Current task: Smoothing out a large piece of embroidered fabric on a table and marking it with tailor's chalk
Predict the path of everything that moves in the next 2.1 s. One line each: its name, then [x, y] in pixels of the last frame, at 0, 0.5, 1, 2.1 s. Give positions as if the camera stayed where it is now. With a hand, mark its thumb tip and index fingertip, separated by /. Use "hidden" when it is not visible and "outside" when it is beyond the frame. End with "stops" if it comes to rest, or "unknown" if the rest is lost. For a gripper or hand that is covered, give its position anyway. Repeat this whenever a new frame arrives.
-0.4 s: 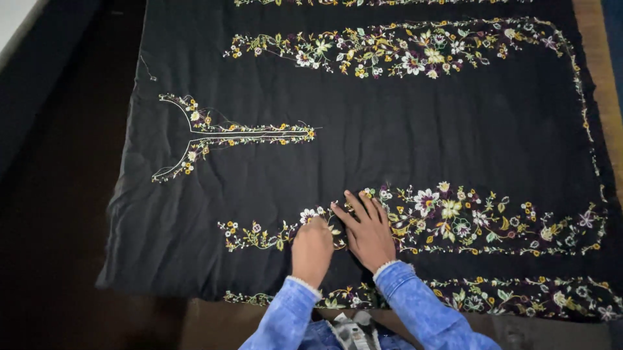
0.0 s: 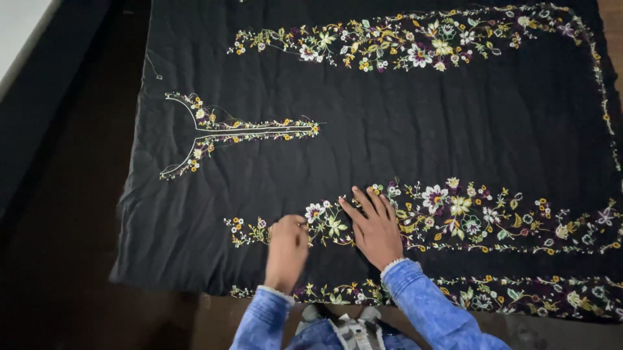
left hand: [302, 231]/[304, 225] [320, 221]/[327, 218] [323, 220]/[317, 216] [329, 232]/[322, 227]
right hand: [355, 218]/[338, 199] [356, 220]/[340, 199] [343, 220]/[341, 199] [339, 221]/[340, 199]

